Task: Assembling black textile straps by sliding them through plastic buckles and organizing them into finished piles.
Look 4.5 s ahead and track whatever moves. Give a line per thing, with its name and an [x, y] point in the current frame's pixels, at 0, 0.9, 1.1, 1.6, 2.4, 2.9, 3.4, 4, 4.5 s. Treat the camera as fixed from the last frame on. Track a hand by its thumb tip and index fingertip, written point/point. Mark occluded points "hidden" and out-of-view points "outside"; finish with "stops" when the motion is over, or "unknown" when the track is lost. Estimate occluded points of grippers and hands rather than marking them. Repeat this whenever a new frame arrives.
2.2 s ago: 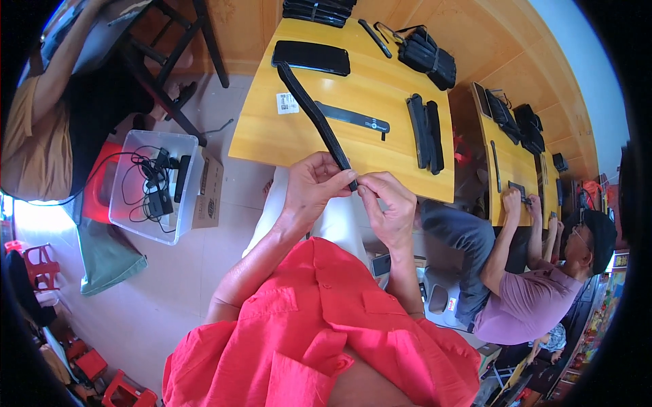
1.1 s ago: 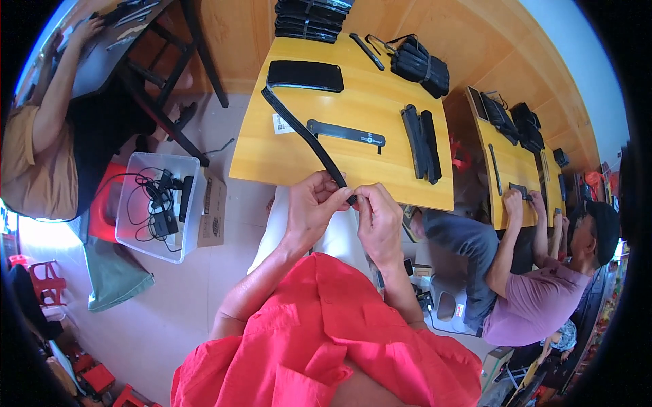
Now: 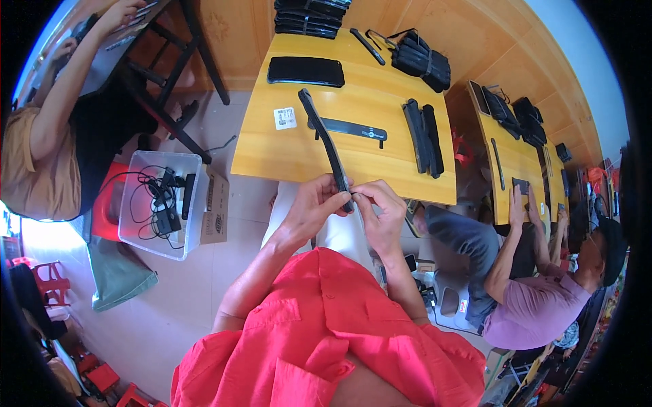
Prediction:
stack of black straps: [329, 147] [299, 180] [279, 150] [263, 142] stops
black strap with white logo: hidden [484, 111] [460, 153] [421, 174] [357, 174] [348, 142] [346, 139] stops
left hand: [348, 194]/[351, 185] [293, 232]/[302, 228] [277, 183]/[284, 180] [268, 175]/[260, 168] [317, 173]/[318, 177] [306, 132]/[309, 133] [306, 130]/[305, 130] stops
right hand: [359, 194]/[358, 188] [524, 125]/[525, 117] [504, 140]/[505, 131] [460, 171]/[462, 160] [400, 171]/[401, 167] [390, 147]/[390, 147] stops

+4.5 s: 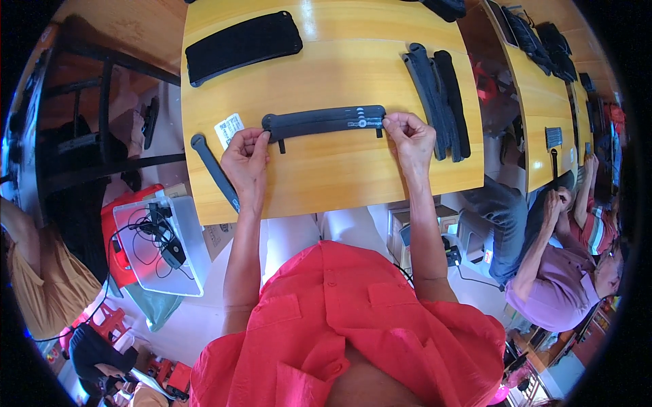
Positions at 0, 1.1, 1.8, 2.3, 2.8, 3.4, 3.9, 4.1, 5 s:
left hand: [266, 134]/[263, 132] [267, 133]/[264, 132] [267, 131]/[265, 132] [266, 131]/[265, 132] [267, 131]/[264, 132] [266, 131]/[265, 132] [266, 130]/[262, 132] [266, 129]/[263, 131] [262, 119]/[258, 119]

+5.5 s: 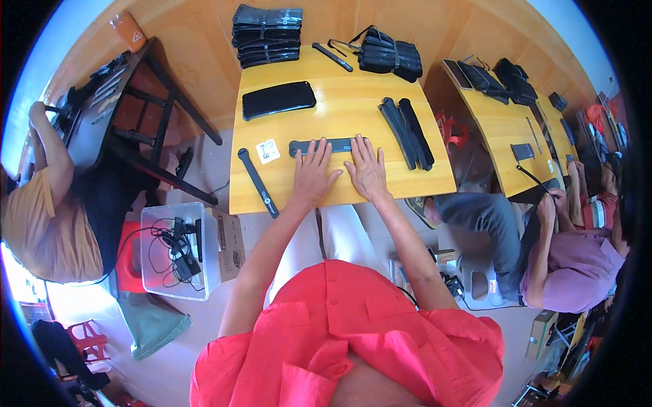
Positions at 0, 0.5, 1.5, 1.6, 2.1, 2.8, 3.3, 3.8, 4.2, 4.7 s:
stack of black straps: [258, 183] [258, 183] [258, 183] [258, 183] [262, 190] [295, 172] [293, 172] [294, 175] [293, 176] [301, 172]
left hand: [339, 171]/[328, 145] [339, 171]/[329, 147] [280, 224]/[278, 213] [266, 237]/[266, 228] [279, 216]/[288, 210] [329, 199]/[328, 192] [334, 201]/[331, 194] [332, 203]/[332, 197] [331, 204]/[329, 198] [332, 207]/[329, 212]
right hand: [349, 163]/[357, 140] [348, 162]/[355, 140] [300, 213]/[299, 191] [282, 221]/[280, 196] [294, 218]/[293, 207] [348, 214]/[345, 206] [352, 210]/[348, 206] [346, 208]/[346, 205] [344, 216]/[340, 208] [343, 211]/[339, 209]

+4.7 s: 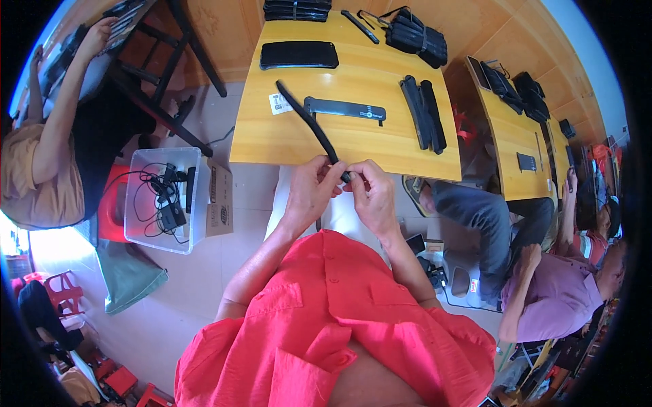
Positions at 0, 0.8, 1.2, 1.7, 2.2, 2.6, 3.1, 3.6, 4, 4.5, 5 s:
stack of black straps: [315, 127] [330, 155] [353, 202] [345, 183] [371, 191] [279, 151] [270, 125] stops
black strap with white logo: hidden [340, 184] [427, 147] [411, 119] [418, 129] [471, 128] [438, 159] [345, 184] [346, 151] [346, 122] [344, 121]
left hand: [344, 167]/[338, 173] [330, 198]/[316, 214] [304, 242]/[287, 251] [303, 227]/[287, 246] [328, 236]/[305, 252] [271, 193]/[268, 216] [261, 163]/[263, 178] [343, 197]/[344, 182] [309, 149]/[309, 148] [301, 119]/[302, 118] [301, 119]/[299, 116]
right hand: [354, 173]/[350, 171] [363, 176]/[361, 174] [463, 122]/[461, 119] [450, 90]/[446, 90] [454, 78]/[452, 82] [508, 89]/[501, 89] [462, 137]/[455, 135] [381, 191]/[374, 180] [392, 152]/[394, 154] [388, 125]/[387, 129] [387, 124]/[387, 127]

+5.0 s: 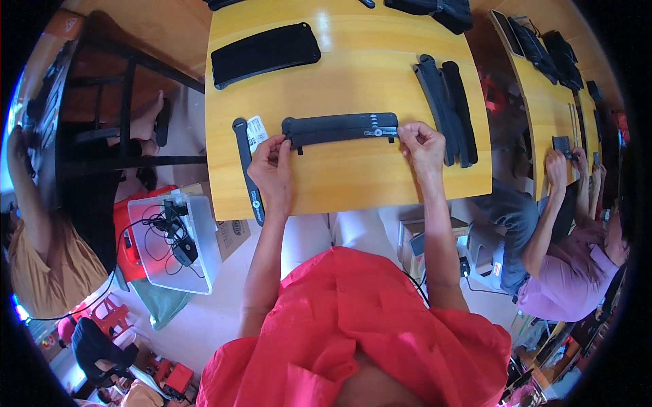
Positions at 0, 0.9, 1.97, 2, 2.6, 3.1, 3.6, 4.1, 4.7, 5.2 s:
left hand: [286, 142]/[282, 138] [283, 143]/[280, 139] [284, 143]/[281, 141] [285, 143]/[281, 140] [284, 142]/[279, 141] [284, 142]/[280, 141] [286, 141]/[282, 139] [286, 137]/[281, 135] [288, 132]/[282, 130] [279, 131]/[274, 119]

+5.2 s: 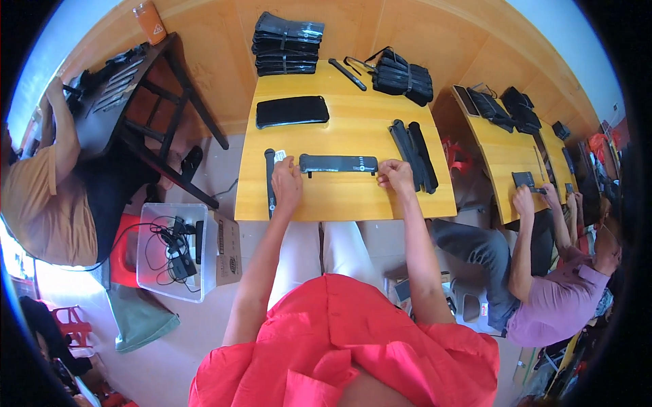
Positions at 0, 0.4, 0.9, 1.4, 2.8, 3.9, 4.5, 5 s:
stack of black straps: [270, 185] [270, 185] [270, 185] [273, 182] [299, 169] [301, 163] [307, 179] [332, 216]
left hand: [296, 166]/[293, 158] [335, 179]/[319, 155] [314, 180]/[301, 158] [240, 249]/[242, 244] [331, 203]/[332, 197] [342, 204]/[340, 194] [343, 218]/[334, 223] [309, 243]/[300, 267]
right hand: [380, 166]/[379, 169] [338, 174]/[348, 152] [362, 183]/[376, 160] [279, 224]/[272, 206] [352, 217]/[348, 208] [354, 211]/[350, 204] [350, 215]/[347, 211] [411, 172]/[407, 169]

